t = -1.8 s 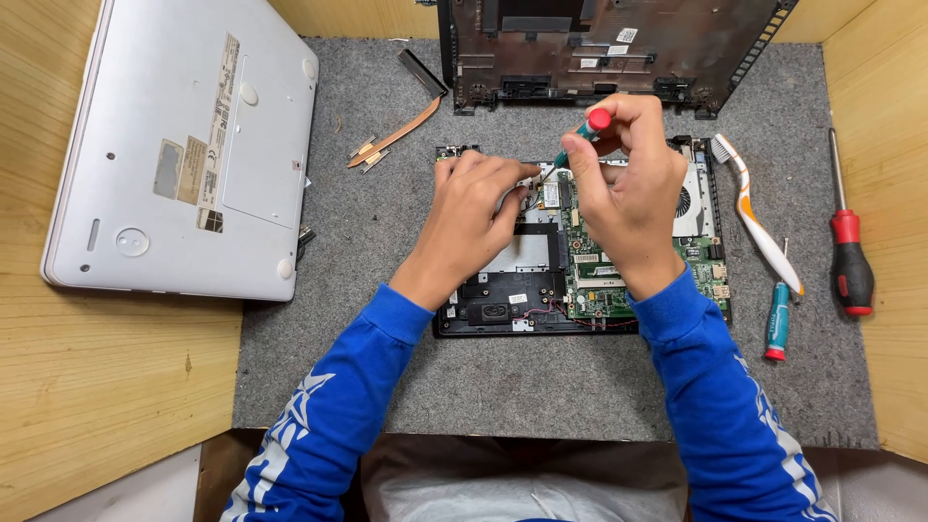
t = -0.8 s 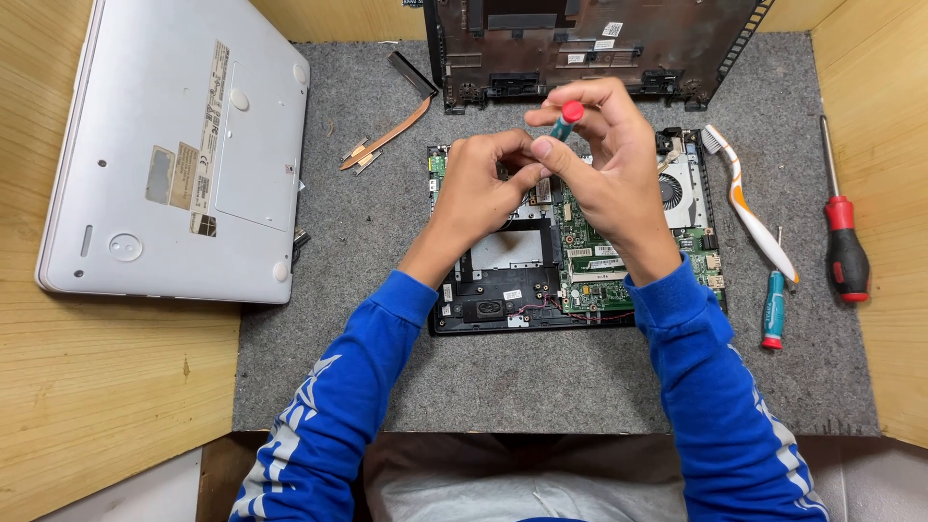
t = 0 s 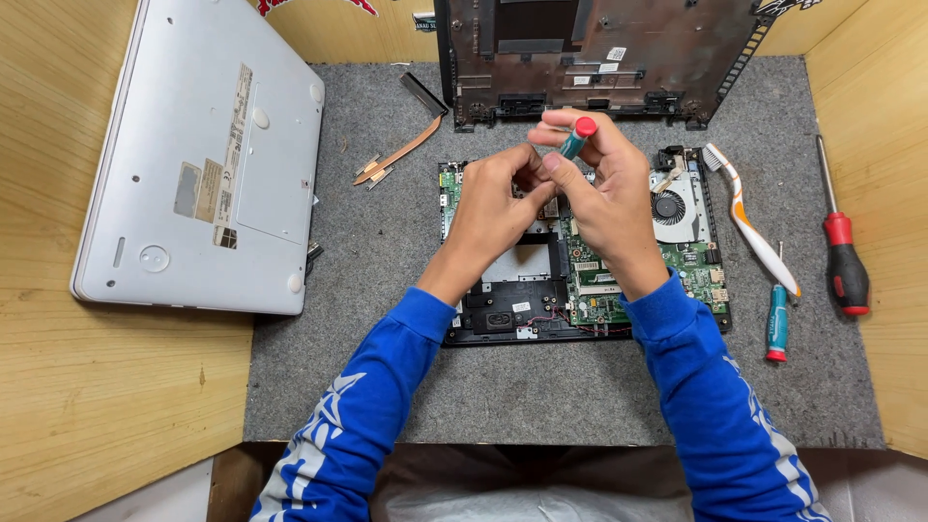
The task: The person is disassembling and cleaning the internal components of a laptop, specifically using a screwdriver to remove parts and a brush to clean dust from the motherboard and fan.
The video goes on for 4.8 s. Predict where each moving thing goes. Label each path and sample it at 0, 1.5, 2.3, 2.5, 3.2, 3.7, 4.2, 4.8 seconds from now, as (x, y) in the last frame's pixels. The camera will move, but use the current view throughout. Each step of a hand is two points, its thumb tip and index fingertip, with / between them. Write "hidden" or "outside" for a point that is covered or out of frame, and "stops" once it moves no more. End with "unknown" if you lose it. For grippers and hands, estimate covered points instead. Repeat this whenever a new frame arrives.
left hand: (552, 185)/(541, 185) (547, 178)/(551, 178) (562, 180)/(563, 150) (564, 163)/(566, 149) (570, 172)/(565, 156) (561, 173)/(561, 172) (567, 163)/(583, 138) (571, 168)/(558, 166)
right hand: (539, 153)/(548, 110) (538, 163)/(551, 115) (566, 140)/(548, 120) (564, 149)/(549, 110) (554, 147)/(563, 121) (565, 153)/(575, 80) (567, 138)/(564, 118) (547, 156)/(565, 100)

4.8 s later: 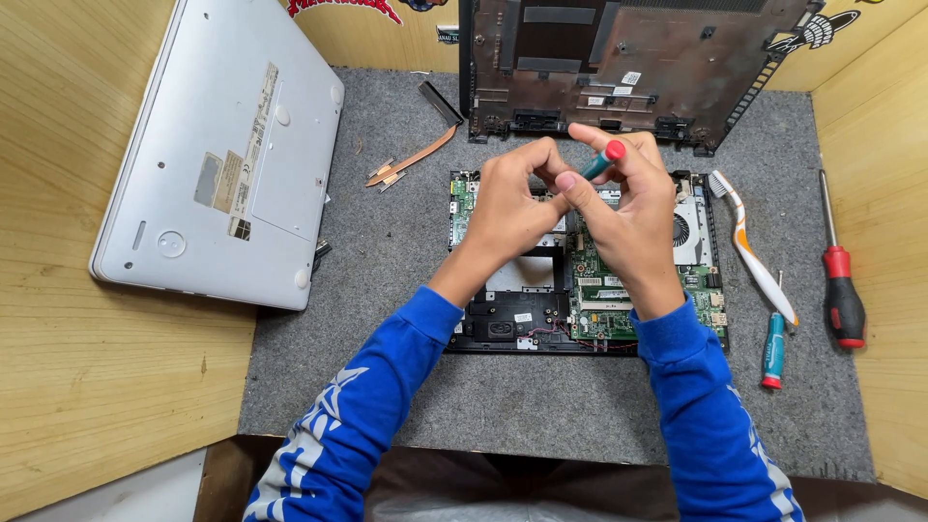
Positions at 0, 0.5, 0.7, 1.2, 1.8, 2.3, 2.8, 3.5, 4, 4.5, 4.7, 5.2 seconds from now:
teal precision screwdriver with red cap: (597, 165) (578, 169) (587, 160) (572, 158) (624, 147) (633, 154) (635, 155) (632, 156) (635, 155) (635, 154) (632, 162) (642, 156)
left hand: (581, 185)/(568, 182) (577, 188)/(564, 184) (576, 187)/(582, 177) (576, 186)/(559, 171) (541, 211)/(550, 192) (538, 204)/(537, 201) (543, 212)/(546, 213) (545, 208)/(542, 206) (553, 213)/(542, 212) (473, 157)/(470, 162) (420, 181)/(414, 188) (574, 472)/(537, 474)
right hand: (559, 171)/(580, 119) (552, 177)/(563, 147) (583, 162)/(589, 112) (582, 166)/(582, 120) (627, 142)/(634, 120) (637, 145)/(645, 124) (634, 145)/(643, 127) (629, 146)/(638, 131) (630, 145)/(639, 129) (633, 146)/(641, 129) (628, 149)/(636, 131) (640, 148)/(647, 134)

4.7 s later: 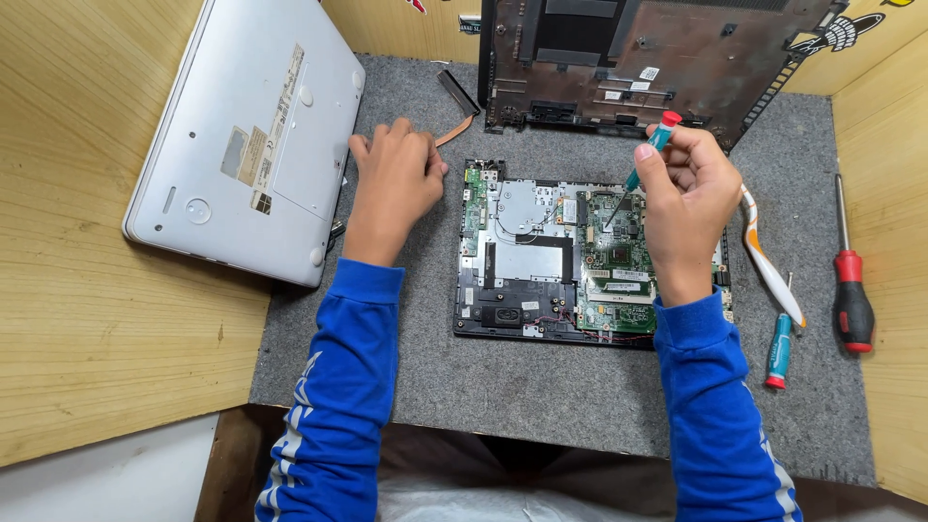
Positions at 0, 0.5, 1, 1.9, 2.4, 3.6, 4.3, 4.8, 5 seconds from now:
teal precision screwdriver with red cap: (647, 157) (657, 151) (671, 149) (754, 276) (748, 293) (747, 279) (640, 213) stops
white and orange toothbrush: (757, 249) (757, 249) (757, 249) (757, 249) (768, 238) (795, 190) stops
small wireless card with white label: (568, 210) (568, 210) (568, 210) (560, 211) (545, 196) stops
left hand: (436, 168)/(430, 174) (573, 452)/(537, 454) (538, 517)/(558, 513) (564, 220)/(560, 204) (589, 232)/(602, 178) (539, 200)/(555, 193) (595, 249)/(607, 236) (597, 251)/(600, 250) (602, 252)/(604, 250)
right hand: (643, 143)/(653, 126) (655, 142)/(663, 129) (675, 137)/(683, 124) (749, 281)/(776, 262) (777, 255)/(787, 255) (741, 289)/(761, 281) (644, 205)/(661, 191) (637, 215)/(653, 197) (629, 219)/(645, 202)

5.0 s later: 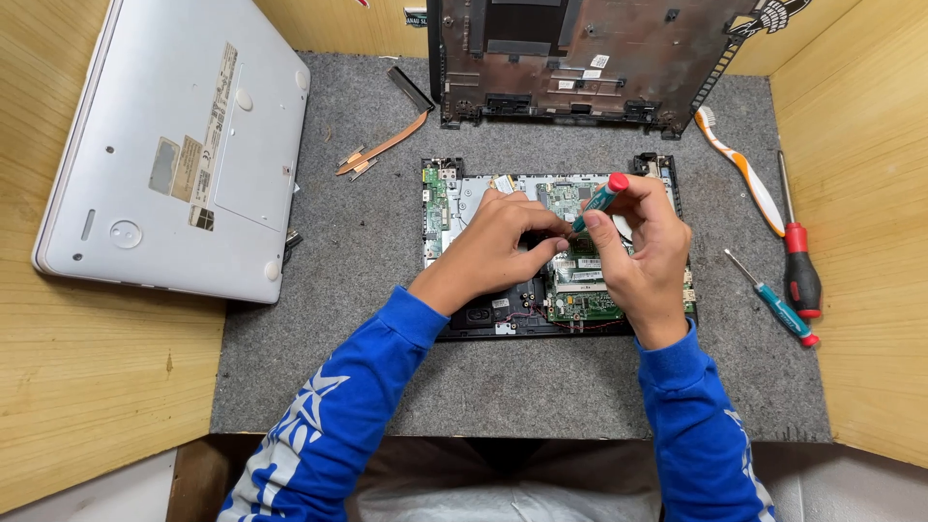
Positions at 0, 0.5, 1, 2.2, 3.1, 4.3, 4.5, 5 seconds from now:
teal precision screwdriver with red cap: (596, 204) (613, 211) (595, 223) (598, 219) (753, 260) hidden hidden (723, 293)
large red and black screwdriver: (798, 249) (798, 249) (798, 249) (798, 249) (798, 249) (691, 188) (669, 156) (637, 161)
left hand: (567, 242)/(569, 240) (591, 229)/(611, 212) (593, 246)/(567, 238) (578, 231)/(597, 226) (566, 226)/(556, 208) (572, 223)/(585, 162) (574, 225)/(583, 207) (581, 241)/(588, 238)
right hand: (591, 207)/(605, 189) (612, 213)/(600, 200) (583, 224)/(591, 206) (591, 224)/(583, 205) (729, 256)/(748, 239) (669, 196)/(740, 168) (666, 159)/(718, 105) (598, 185)/(659, 100)

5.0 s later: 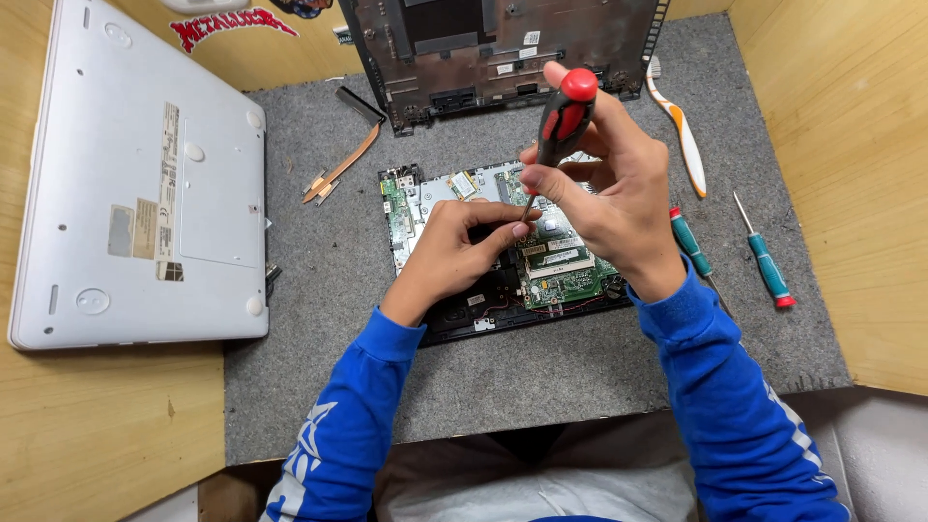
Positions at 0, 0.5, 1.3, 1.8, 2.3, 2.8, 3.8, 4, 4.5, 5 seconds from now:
large red and black screwdriver: (555, 138) (559, 141) (533, 159) (544, 152) (562, 153) (537, 144) (526, 164) (531, 154) (531, 156) (529, 165)
left hand: (528, 225)/(539, 220) (528, 230)/(543, 220) (528, 223)/(536, 200) (529, 203)/(541, 168) (541, 207)/(542, 190) (528, 198)/(539, 175) (536, 205)/(493, 204) (531, 203)/(535, 159) (514, 199)/(514, 149) (529, 208)/(521, 195)
right hand: (518, 170)/(554, 73) (523, 167)/(565, 72) (500, 187)/(525, 163) (521, 196)/(513, 163) (514, 181)/(570, 78) (518, 187)/(518, 95) (513, 216)/(532, 144) (524, 184)/(502, 132) (528, 181)/(509, 144) (508, 214)/(510, 137)

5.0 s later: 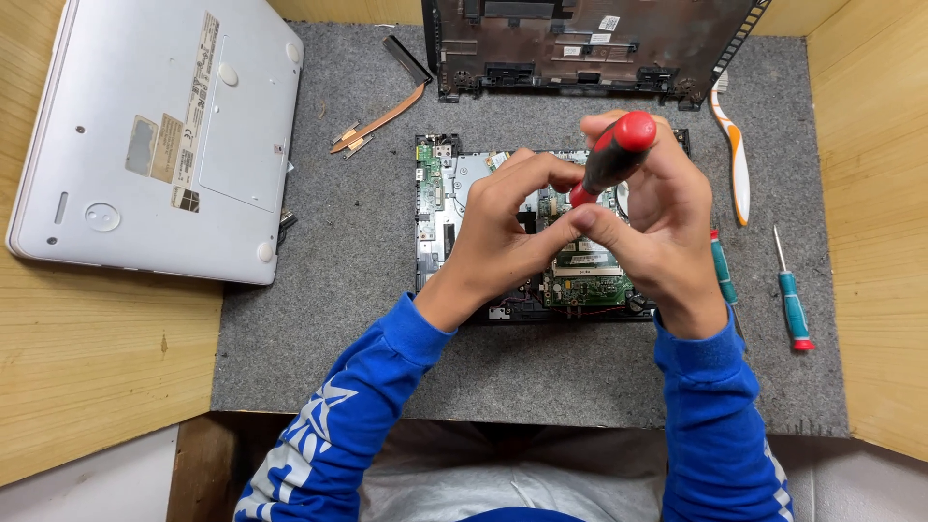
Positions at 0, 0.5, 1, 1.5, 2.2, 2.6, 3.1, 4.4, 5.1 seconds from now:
large red and black screwdriver: (608, 162) (658, 136) (729, 119) (721, 123) (714, 117) (706, 120) (712, 116) (804, 174) (695, 246)
left hand: (594, 209)/(587, 193) (543, 180)/(568, 165) (560, 214)/(580, 204) (359, 177)/(358, 170) (365, 257)/(345, 198) (331, 222)/(313, 204) (344, 200)/(349, 197) (590, 254)/(575, 186) (562, 278)/(587, 276)
right hand: (575, 211)/(591, 128) (635, 155)/(643, 115) (735, 121)/(736, 86) (734, 116)/(744, 87) (701, 119)/(713, 101) (699, 121)/(714, 110) (697, 122)/(711, 110) (803, 167)/(828, 155) (670, 251)/(708, 231)

